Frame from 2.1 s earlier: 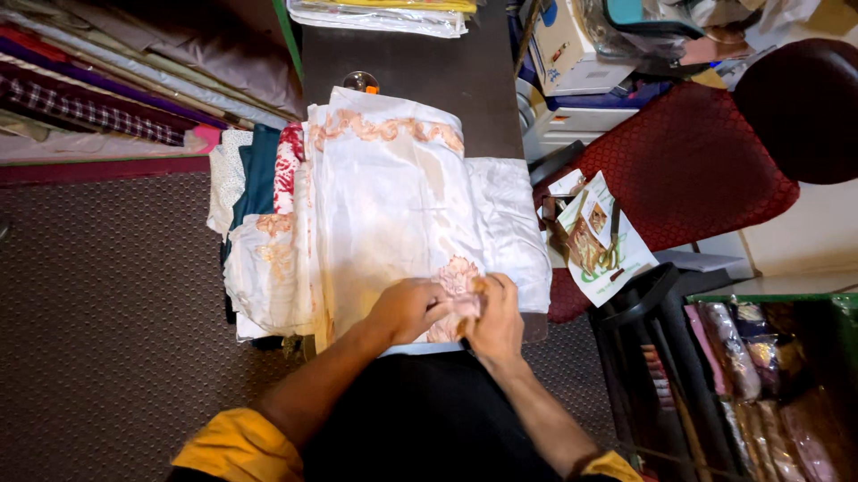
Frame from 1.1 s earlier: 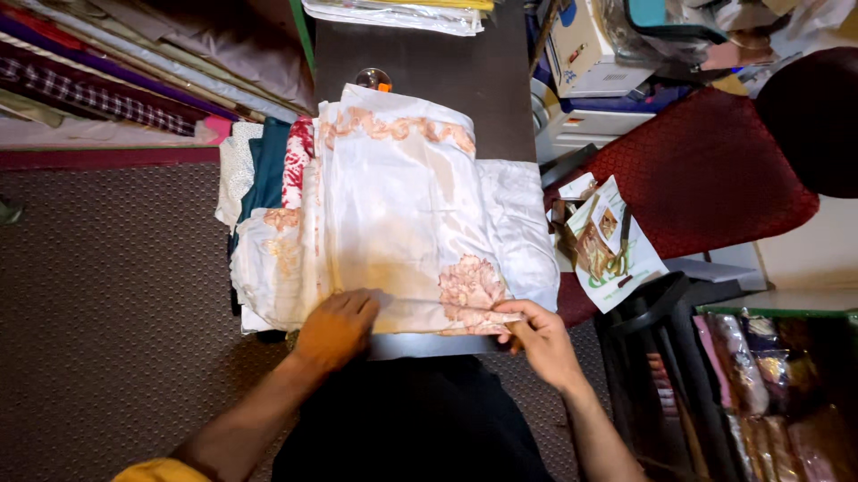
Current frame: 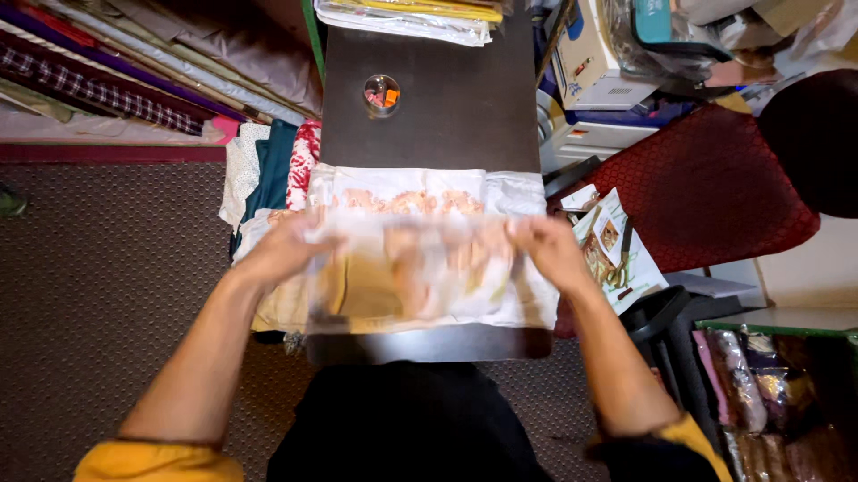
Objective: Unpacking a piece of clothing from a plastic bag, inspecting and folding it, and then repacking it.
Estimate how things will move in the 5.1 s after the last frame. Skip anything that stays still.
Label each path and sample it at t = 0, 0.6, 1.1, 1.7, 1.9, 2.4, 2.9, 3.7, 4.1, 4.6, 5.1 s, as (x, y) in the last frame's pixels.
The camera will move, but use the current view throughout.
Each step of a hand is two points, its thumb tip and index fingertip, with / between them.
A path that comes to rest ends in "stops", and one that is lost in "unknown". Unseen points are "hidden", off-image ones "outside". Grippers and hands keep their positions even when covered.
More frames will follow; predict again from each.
white satin garment with peach lace trim: (413, 265) (399, 228) (455, 234) (406, 227) (388, 242) (384, 245) (406, 247) hidden hidden hidden hidden
white floral-print garment: (429, 190) (429, 190) (347, 253) (309, 264) (289, 260) (237, 262) (242, 180) (417, 244) (420, 248) (432, 245) (424, 243)
left hand: (359, 239)/(339, 227) (347, 256)/(309, 254) (313, 286)/(310, 304) (273, 283)/(281, 281) (217, 278)/(235, 277) (104, 281)/(125, 259) (305, 250)/(311, 233) (406, 306)/(389, 261) (505, 362)/(510, 328) (420, 274)/(410, 246) (387, 282)/(360, 235)
right hand: (509, 235)/(512, 247) (454, 240)/(479, 240) (522, 229)/(511, 204) (492, 218)/(472, 187) (434, 251)/(445, 249) (435, 256)/(456, 254) (439, 256)/(455, 253) (516, 242)/(504, 252) (542, 233)/(512, 237) (524, 220)/(539, 204) (505, 277)/(513, 266)

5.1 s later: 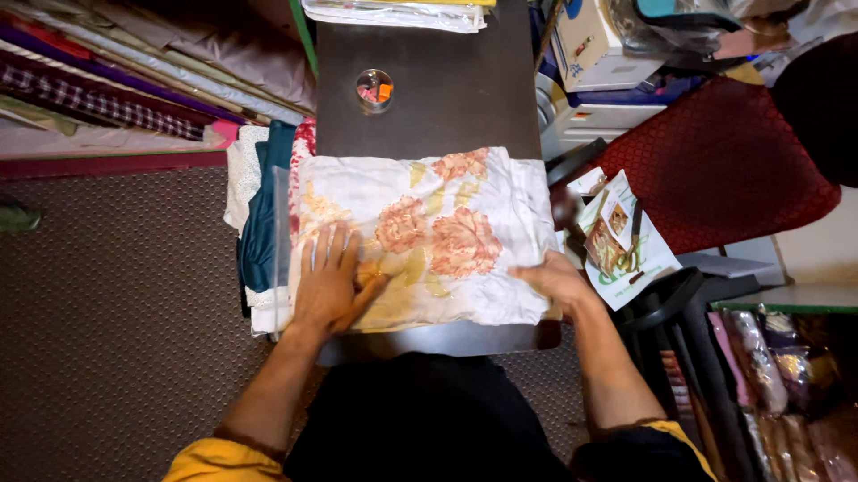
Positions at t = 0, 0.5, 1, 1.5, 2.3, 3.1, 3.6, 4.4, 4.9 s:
white floral-print garment: (422, 241) (427, 242) (431, 243) (439, 243) (384, 242) (382, 241) (391, 240) (450, 212) (460, 227)
clear plastic bag: (282, 250) (282, 250) (282, 250) (282, 250) (282, 250) (282, 250) (282, 250) (517, 140) (503, 135)
left hand: (386, 282)/(357, 235) (385, 281)/(357, 233) (496, 311)/(502, 259) (505, 281)/(499, 254) (297, 213)/(295, 205) (321, 213)/(284, 207) (343, 245)/(310, 214) (383, 216)/(361, 187) (400, 259)/(370, 225)
right hand: (506, 270)/(515, 258) (549, 264)/(551, 253) (574, 269)/(564, 279) (601, 253)/(582, 231) (388, 334)/(368, 296) (402, 300)/(421, 250) (429, 324)/(416, 264) (476, 312)/(472, 314) (487, 296)/(506, 269)

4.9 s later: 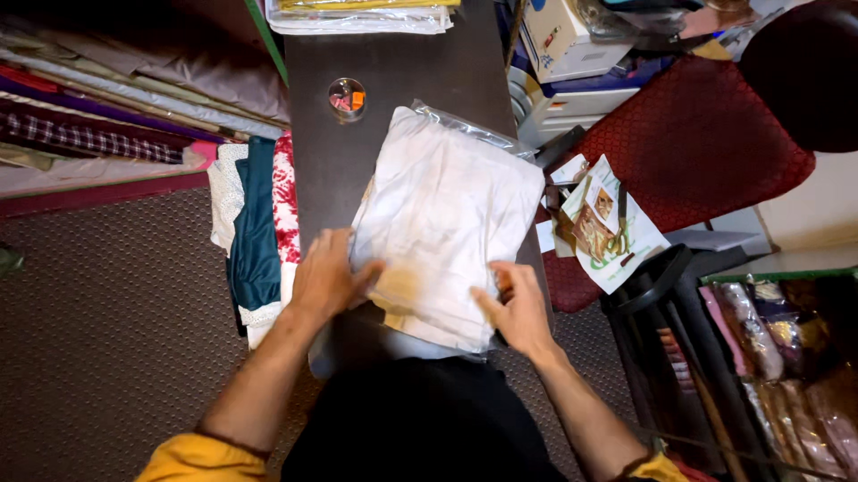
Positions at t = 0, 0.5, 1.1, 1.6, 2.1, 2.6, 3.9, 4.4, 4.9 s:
white floral-print garment: (442, 228) (447, 220) (444, 225) (448, 224) (448, 222) (445, 223) (496, 241) (504, 298) (450, 306)
clear plastic bag: (472, 133) (472, 133) (472, 133) (472, 133) (472, 133) (472, 133) (389, 179) (380, 148) (390, 138)
left hand: (385, 266)/(352, 234) (359, 278)/(361, 272) (375, 246)/(346, 225) (402, 263)/(357, 243) (402, 262)/(368, 261) (415, 273)/(402, 248) (352, 209)/(347, 204) (378, 270)/(376, 238) (383, 228)/(371, 235)
right hand: (476, 294)/(493, 266) (485, 316)/(498, 323) (497, 288)/(517, 279) (475, 283)/(503, 282) (474, 266)/(505, 268) (462, 270)/(489, 248) (491, 253)/(499, 244) (518, 320)/(521, 307) (488, 331)/(475, 309)

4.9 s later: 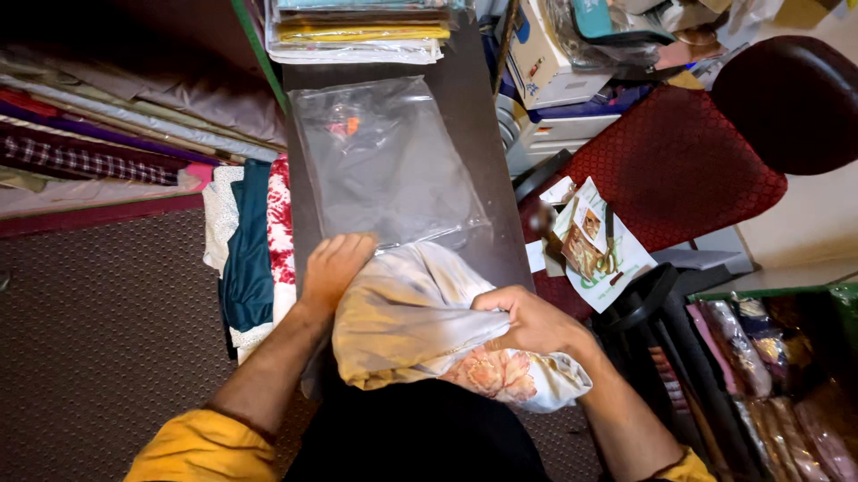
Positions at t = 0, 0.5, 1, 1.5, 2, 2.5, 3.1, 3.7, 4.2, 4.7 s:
white floral-print garment: (442, 325) (458, 270) (440, 268) (450, 266) (453, 262) (423, 271) (416, 274) (421, 263) (415, 271) (422, 282)
clear plastic bag: (385, 163) (365, 135) (358, 149) (357, 153) (355, 148) (357, 147) (335, 159) (305, 169) (360, 170) (418, 209)
left hand: (377, 249)/(365, 255) (382, 246)/(387, 241) (361, 263)/(366, 255) (365, 261)/(362, 258) (381, 258)/(375, 257) (368, 264)/(360, 260) (371, 282)/(370, 276) (369, 283)/(367, 276) (340, 266)/(340, 261) (350, 294)/(350, 289)
right hand: (479, 349)/(467, 327) (464, 276)/(464, 260) (464, 297)/(461, 279) (384, 293)/(381, 271) (389, 249)/(403, 248) (410, 266)/(415, 242) (446, 235)/(447, 210) (431, 202)/(436, 187) (467, 218)/(467, 224) (491, 305)/(487, 311)

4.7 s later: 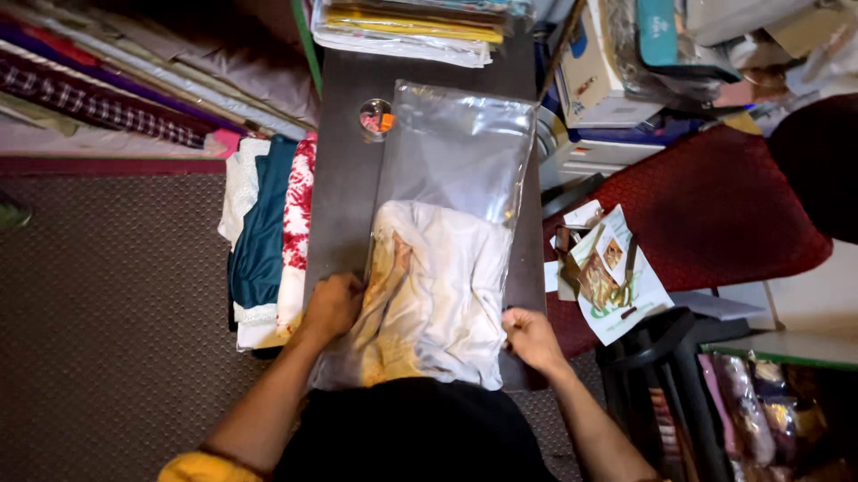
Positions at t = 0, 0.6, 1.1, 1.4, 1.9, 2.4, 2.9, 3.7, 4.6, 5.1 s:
white floral-print garment: (436, 292) (451, 282) (449, 282) (449, 272) (446, 269) (454, 222) (458, 198) (461, 204) (447, 199) (453, 200)
clear plastic bag: (445, 221) (461, 209) (460, 214) (460, 212) (462, 208) (458, 202) (459, 204) (462, 214) (447, 207) (453, 204)
left hand: (362, 293)/(361, 287) (388, 282)/(386, 281) (396, 318)/(412, 333) (397, 311)/(409, 320) (422, 307)/(429, 309) (436, 311)/(440, 321) (411, 316)/(408, 310) (401, 324)/(403, 320) (389, 322)/(384, 319) (396, 318)/(393, 316)
right hand: (502, 326)/(497, 332) (430, 346)/(448, 299) (410, 407)/(446, 311) (438, 339)/(439, 310) (428, 347)/(434, 304) (436, 271)/(430, 238) (458, 264)/(440, 230) (471, 229)/(467, 207) (390, 173)/(405, 151) (396, 167)/(415, 132)

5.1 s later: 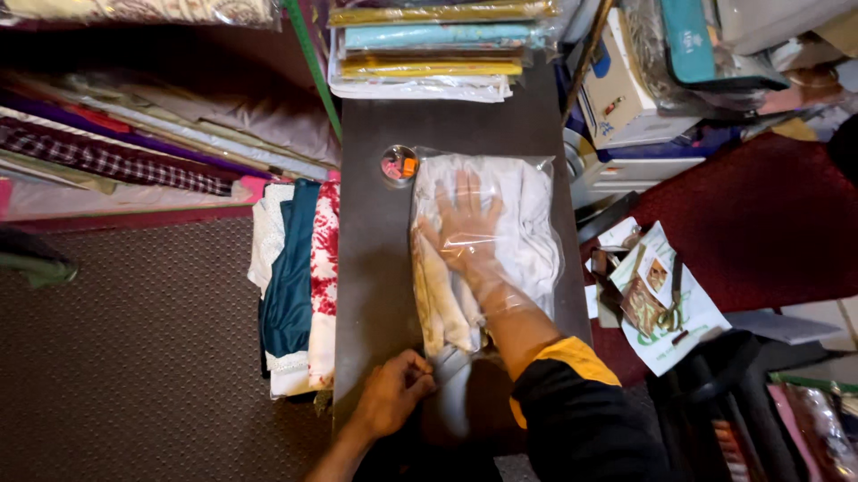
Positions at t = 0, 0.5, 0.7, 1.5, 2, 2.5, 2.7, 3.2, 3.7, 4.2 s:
white floral-print garment: (484, 250) (521, 262) (521, 262) (517, 273) (507, 263) (516, 271) (516, 271) (512, 291) (514, 296) (508, 285)
clear plastic bag: (484, 254) (521, 268) (521, 268) (515, 281) (507, 282) (516, 286) (514, 284) (511, 289) (514, 295) (508, 285)
left hand: (433, 381)/(429, 380) (463, 395)/(460, 393) (460, 393)/(459, 393) (452, 392)/(449, 394) (454, 396)/(443, 401) (461, 395)/(443, 344) (469, 420)/(491, 363) (445, 371)/(447, 369) (505, 435)/(524, 386) (465, 359)/(441, 315)
right hand: (421, 219)/(438, 182) (506, 222)/(569, 204) (505, 230)/(564, 220) (454, 304)/(499, 267) (447, 343)/(513, 292) (552, 410)/(557, 390) (521, 422)/(534, 355) (562, 389)/(559, 386) (559, 379)/(566, 368) (513, 401)/(547, 352)

